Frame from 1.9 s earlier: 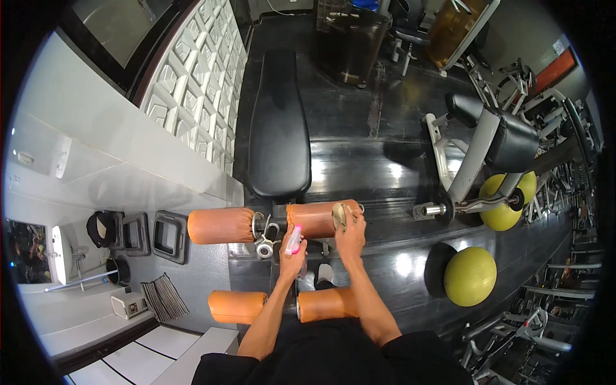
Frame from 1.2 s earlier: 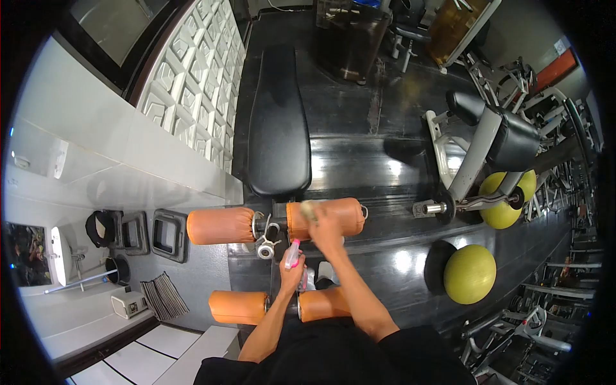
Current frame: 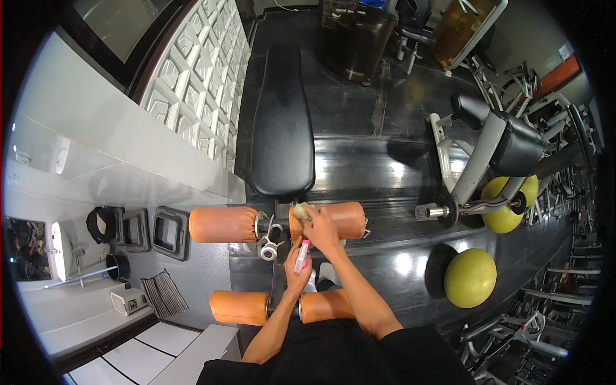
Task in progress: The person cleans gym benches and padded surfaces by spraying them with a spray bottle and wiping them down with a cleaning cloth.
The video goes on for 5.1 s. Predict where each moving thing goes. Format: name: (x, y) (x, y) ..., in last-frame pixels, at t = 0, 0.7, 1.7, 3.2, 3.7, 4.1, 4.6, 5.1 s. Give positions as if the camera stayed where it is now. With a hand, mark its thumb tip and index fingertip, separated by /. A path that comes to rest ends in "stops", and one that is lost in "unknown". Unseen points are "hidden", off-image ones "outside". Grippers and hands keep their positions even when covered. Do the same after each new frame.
clear spray bottle with pink nozzle: (302, 260) (304, 258) (307, 258) (294, 286) (291, 340) (295, 347) (307, 351) (279, 349)
beige cleaning cloth: (302, 213) (288, 216) (295, 209) (358, 212) (362, 299) (373, 337) (364, 345) (313, 313)
left hand: (308, 256)/(306, 245) (310, 256)/(308, 251) (311, 258)/(309, 250) (307, 284)/(305, 278) (301, 341)/(299, 334) (303, 348)/(300, 344) (315, 354)/(312, 349) (288, 350)/(285, 346)
right hand: (307, 220)/(309, 204) (299, 221)/(293, 207) (302, 216)/(298, 203) (361, 215)/(363, 203) (366, 294)/(371, 284) (379, 334)/(383, 326) (368, 343)/(380, 335) (320, 319)/(317, 311)

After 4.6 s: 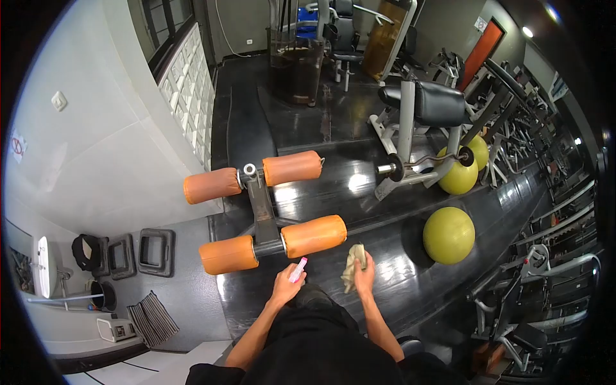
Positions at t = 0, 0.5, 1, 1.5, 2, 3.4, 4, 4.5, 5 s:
clear spray bottle with pink nozzle: (296, 272) (269, 278) (271, 264) (276, 256) (279, 250) (283, 262) (280, 250) (281, 259) (285, 262)
beige cleaning cloth: (353, 266) (294, 238) (302, 231) (313, 223) (308, 230) (304, 234) (330, 229) (327, 222) (323, 220)
left hand: (305, 274)/(301, 270) (278, 276)/(274, 276) (281, 261)/(278, 260) (286, 251)/(283, 248) (289, 246)/(285, 242) (290, 258)/(286, 251) (290, 246)/(288, 240) (290, 256)/(287, 248) (293, 263)/(289, 254)
right hand: (356, 260)/(365, 251) (302, 245)/(298, 234) (306, 237)/(305, 226) (316, 226)/(316, 219) (314, 235)/(312, 223) (310, 236)/(306, 226) (335, 234)/(333, 224) (327, 231)/(324, 220) (327, 226)/(324, 216)

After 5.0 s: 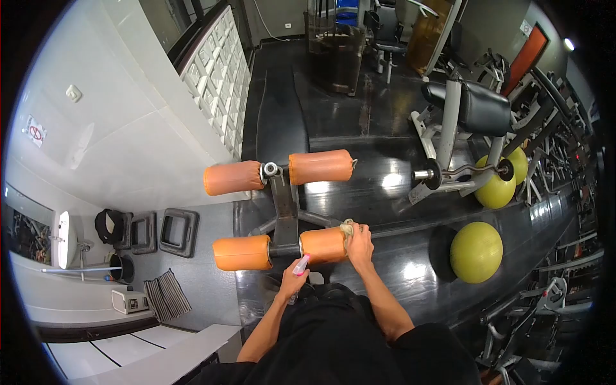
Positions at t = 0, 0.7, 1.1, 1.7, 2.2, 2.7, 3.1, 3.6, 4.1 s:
clear spray bottle with pink nozzle: (300, 269) (294, 252) (296, 252) (298, 267) (275, 275) (272, 278) (261, 288) (251, 288) (234, 287)
beige cleaning cloth: (346, 230) (317, 236) (351, 226) (326, 234) (333, 239) (294, 237) (281, 254) stops
left hand: (309, 270)/(306, 261) (306, 251)/(304, 244) (307, 251)/(306, 245) (306, 268)/(304, 258) (282, 272)/(279, 270) (279, 272)/(277, 272) (268, 282)/(267, 283) (260, 281)/(258, 280) (242, 285)/(240, 283)
right hand: (349, 237)/(348, 225) (325, 239)/(321, 229) (351, 233)/(353, 221) (331, 237)/(332, 226) (337, 243)/(334, 233) (302, 246)/(295, 232) (294, 261)/(282, 253) (293, 260)/(283, 253) (290, 266)/(286, 259)

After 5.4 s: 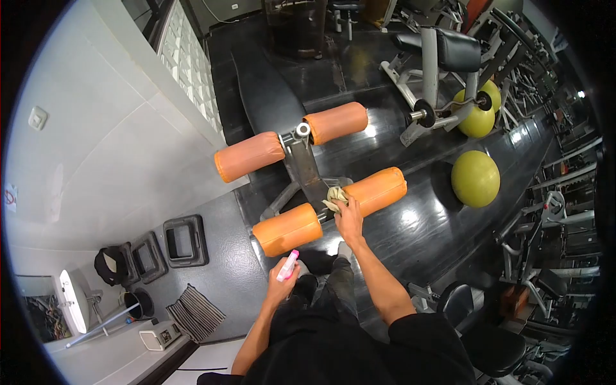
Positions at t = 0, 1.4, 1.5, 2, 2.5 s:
clear spray bottle with pink nozzle: (288, 269) (291, 268) (287, 269) (293, 273) (325, 258)
beige cleaning cloth: (335, 198) (332, 215) (329, 228) (325, 229) (348, 235)
left hand: (299, 267)/(296, 265) (306, 270)/(297, 256) (304, 270)/(295, 256) (308, 273)/(303, 264) (339, 262)/(335, 252)
right hand: (336, 214)/(334, 203) (333, 229)/(333, 210) (335, 232)/(334, 216) (327, 230)/(323, 216) (354, 232)/(353, 223)

